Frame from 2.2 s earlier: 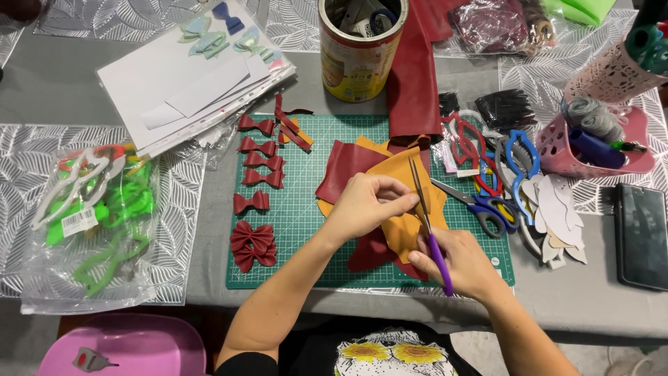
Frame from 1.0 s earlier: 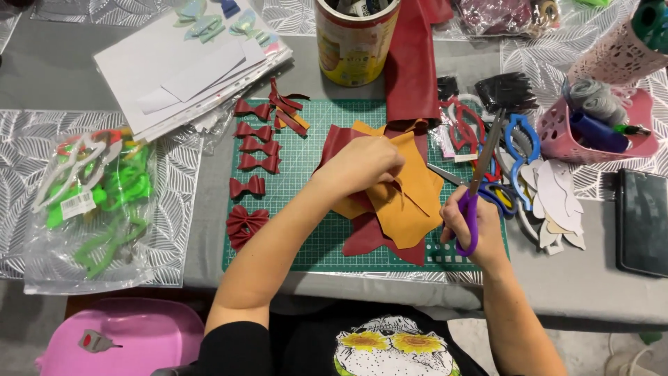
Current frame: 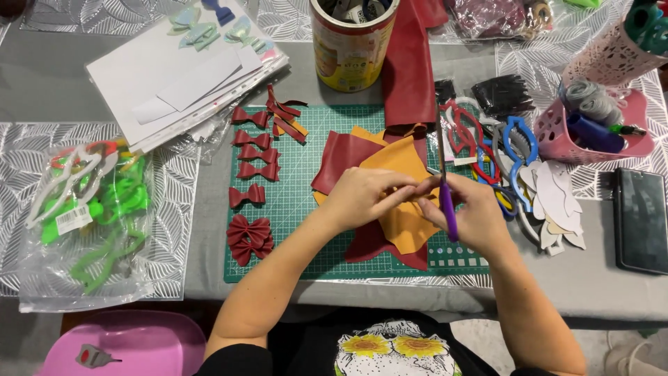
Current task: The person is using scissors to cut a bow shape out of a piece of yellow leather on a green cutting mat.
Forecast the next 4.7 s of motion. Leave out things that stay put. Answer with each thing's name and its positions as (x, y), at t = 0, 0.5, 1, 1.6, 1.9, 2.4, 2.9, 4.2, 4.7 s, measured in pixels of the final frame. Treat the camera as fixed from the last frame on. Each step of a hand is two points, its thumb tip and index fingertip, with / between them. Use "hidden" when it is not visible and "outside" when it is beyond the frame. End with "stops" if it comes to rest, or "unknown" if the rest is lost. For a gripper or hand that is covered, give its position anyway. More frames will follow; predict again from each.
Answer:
purple-handled scissors: (444, 178) (452, 160) (452, 162) (425, 230) (422, 224) (423, 221) (423, 221) (422, 228) (421, 227)
thin red leather strip: (417, 190) (406, 175) (411, 179) (401, 176) (406, 185) (410, 188) (411, 187) (401, 176) (403, 182)
left hand: (409, 187)/(418, 186) (398, 171)/(398, 166) (407, 171)/(404, 167) (401, 168)/(403, 169) (409, 175)/(406, 173) (409, 179)/(408, 177) (409, 180)/(408, 178) (405, 167)/(401, 160) (404, 176)/(402, 177)
right hand: (416, 204)/(417, 190) (414, 184)/(429, 170) (407, 185)/(429, 178) (410, 262)/(426, 260) (401, 251)/(411, 241) (402, 247)/(412, 240) (403, 246)/(413, 243) (400, 252)/(414, 255) (399, 255)/(414, 257)

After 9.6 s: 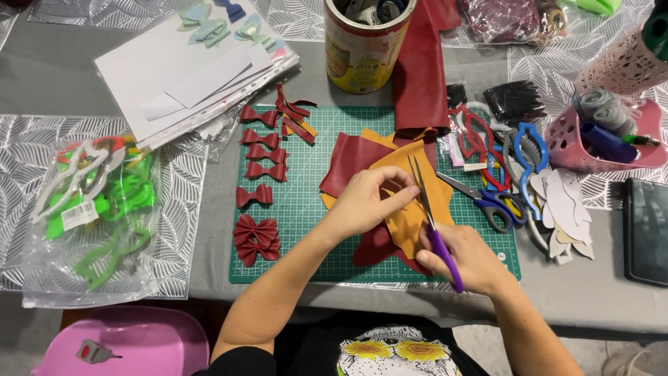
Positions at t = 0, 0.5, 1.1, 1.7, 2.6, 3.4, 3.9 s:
purple-handled scissors: (433, 226) (439, 227) (451, 231) (447, 232) (472, 227) (478, 241) (478, 241)
thin red leather strip: (417, 195) (419, 200) (422, 203) (422, 205) (376, 167) (291, 123) (289, 124)
left hand: (416, 192)/(415, 190) (420, 197)/(418, 194) (419, 206)/(419, 198) (420, 208)/(419, 199) (382, 169)/(383, 169) (292, 125)/(287, 113) (388, 202)/(386, 190)
right hand: (413, 252)/(430, 255) (424, 255)/(440, 256) (438, 260)/(457, 259) (437, 261)/(455, 258) (463, 259)/(477, 225) (417, 223)/(424, 222) (410, 217)/(415, 208)

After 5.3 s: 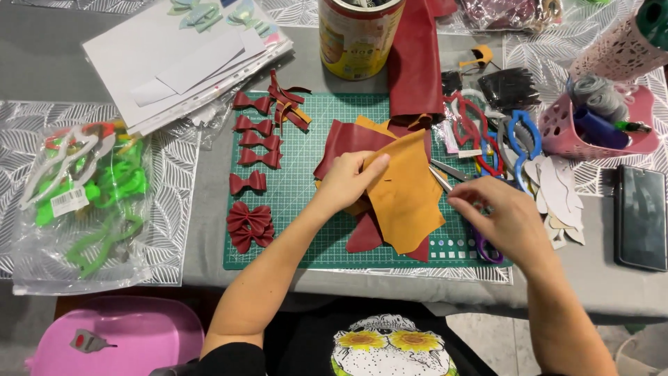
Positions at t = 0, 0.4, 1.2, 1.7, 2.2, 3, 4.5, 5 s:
purple-handled scissors: (470, 214) (470, 214) (470, 214) (470, 214) (470, 214) (468, 213) (463, 195) (422, 214)
large yellow leather piece: (404, 190) (404, 198) (378, 155) (329, 133) (363, 146) (374, 144) (368, 147) (362, 155)
stack of red and yellow leather offcuts: (350, 144) (350, 144) (350, 144) (386, 159) (394, 138) (392, 104) stops
left hand: (389, 157)/(362, 177) (381, 159)/(376, 184) (348, 133)/(364, 134) (297, 115)/(321, 111) (330, 129)/(351, 126) (381, 170)/(380, 152) (407, 185)/(380, 152) (402, 190)/(365, 157)
right hand: (451, 204)/(452, 198) (388, 185)/(394, 178) (438, 133)/(432, 121) (385, 206)/(369, 192) (435, 161)/(393, 116) (479, 240)/(486, 224) (433, 217)/(426, 220) (394, 252)/(393, 233)

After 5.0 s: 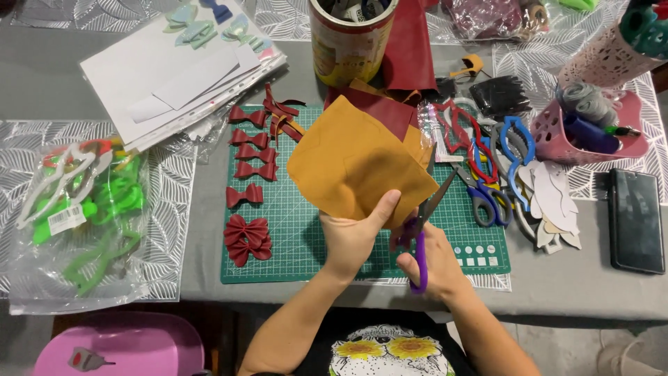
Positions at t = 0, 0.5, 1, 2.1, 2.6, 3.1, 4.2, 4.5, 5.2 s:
purple-handled scissors: (422, 219) (419, 219) (423, 230) (432, 254) (430, 245) (432, 247) (429, 232) (427, 232) (432, 239)
left hand: (400, 197)/(363, 164) (402, 197)/(364, 167) (396, 201)/(360, 162) (386, 209)/(375, 173) (389, 213)/(380, 179) (388, 213)/(381, 179) (400, 207)/(368, 169) (397, 206)/(370, 167) (392, 208)/(381, 178)
right hand: (395, 259)/(393, 239) (392, 253)/(391, 246) (400, 266)/(403, 256) (418, 290)/(428, 285) (420, 286)/(423, 271) (418, 286)/(435, 277) (403, 277)/(397, 261) (404, 280)/(396, 257) (412, 273)/(414, 269)

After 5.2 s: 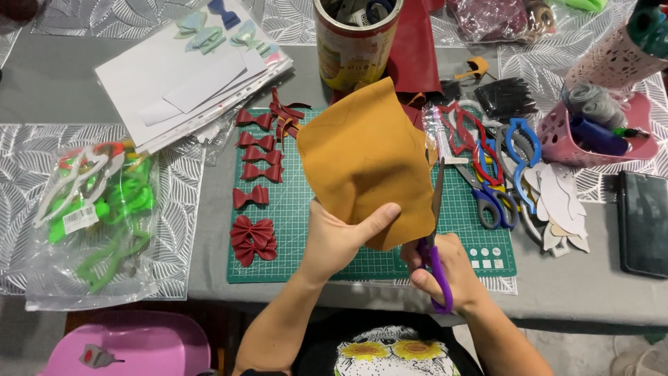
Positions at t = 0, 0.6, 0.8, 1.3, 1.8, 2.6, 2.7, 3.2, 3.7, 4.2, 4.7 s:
purple-handled scissors: (433, 238) (436, 245) (437, 240) (438, 245) (439, 251) (441, 251) (440, 251) (442, 253) (438, 248) stops
large yellow leather piece: (367, 164) (372, 169) (377, 172) (377, 175) (380, 175) (391, 180) (391, 180) (393, 183) stops
left hand: (394, 207)/(383, 178) (393, 213)/(384, 178) (398, 217)/(388, 182) (394, 215)/(388, 177) (387, 206)/(382, 177) (391, 214)/(387, 190) (391, 214)/(387, 192) (389, 216)/(391, 191) (402, 211)/(395, 188) (406, 216)/(400, 191) (404, 217)/(398, 191)
right hand: (415, 273)/(417, 269) (421, 283)/(426, 279) (424, 281)/(420, 280) (421, 282)/(433, 277) (428, 292)/(442, 284) (431, 291)/(444, 280) (431, 291)/(446, 280) (434, 295)/(451, 284) (433, 289)/(438, 279) (419, 284)/(394, 267) (419, 281)/(409, 281)

